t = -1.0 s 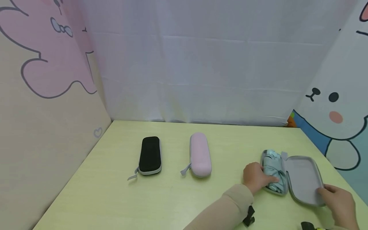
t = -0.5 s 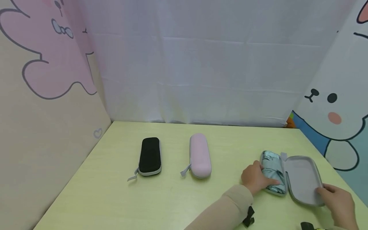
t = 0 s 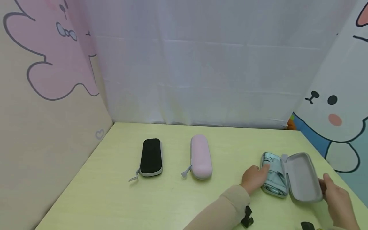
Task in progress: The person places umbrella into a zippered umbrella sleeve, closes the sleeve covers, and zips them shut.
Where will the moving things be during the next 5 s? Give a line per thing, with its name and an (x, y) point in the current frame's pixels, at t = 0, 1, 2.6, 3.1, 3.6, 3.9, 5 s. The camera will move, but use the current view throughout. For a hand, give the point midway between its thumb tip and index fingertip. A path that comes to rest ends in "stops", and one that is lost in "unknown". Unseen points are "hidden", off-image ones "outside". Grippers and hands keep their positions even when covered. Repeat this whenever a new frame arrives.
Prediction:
mint green zippered umbrella case: (290, 177) (278, 174) (275, 173) (273, 172) (270, 170) (262, 167) (249, 161)
left hand: (264, 168) (263, 169) (264, 177) (267, 176) (261, 168) (257, 164) (243, 156)
right hand: (323, 178) (287, 173) unknown

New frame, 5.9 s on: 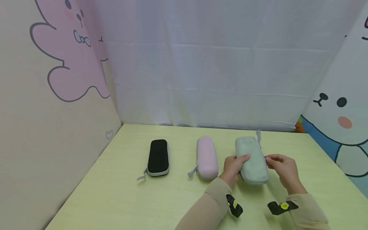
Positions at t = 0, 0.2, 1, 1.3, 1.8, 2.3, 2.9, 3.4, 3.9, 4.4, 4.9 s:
mint green zippered umbrella case: (252, 160) (252, 160) (249, 157) (248, 156) (246, 155) (244, 154) (242, 153) (241, 153) stops
left hand: (247, 157) (246, 156) (244, 154) (242, 154) (240, 152) (239, 151) (237, 151) (236, 151) (235, 150) stops
right hand: (266, 156) (265, 158) (265, 162) (266, 164) (265, 168) (265, 171) (260, 175) (255, 175) (257, 173) (268, 167) (263, 167)

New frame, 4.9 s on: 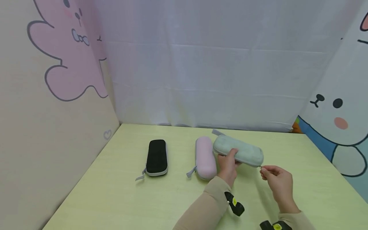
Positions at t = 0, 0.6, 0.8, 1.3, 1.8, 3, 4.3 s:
mint green zippered umbrella case: (238, 151) (237, 150) (237, 150) (245, 151) (248, 152) (254, 153) (253, 152)
left hand: (232, 148) (230, 148) (230, 148) (232, 149) (234, 150) (237, 151) (238, 153)
right hand: (261, 167) (255, 167) (255, 167) (267, 166) (271, 164) (271, 163) (262, 164)

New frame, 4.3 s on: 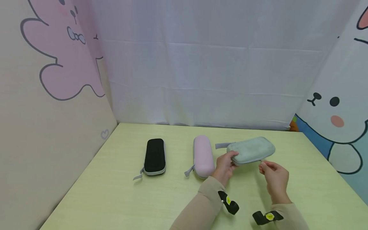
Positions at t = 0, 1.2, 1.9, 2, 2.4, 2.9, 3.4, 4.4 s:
mint green zippered umbrella case: (251, 151) (249, 151) (242, 155) (242, 157) (244, 157) (243, 156) (240, 151) (236, 149)
left hand: (236, 152) (237, 158) (239, 160) (239, 160) (238, 157) (238, 156) (234, 150) (232, 148)

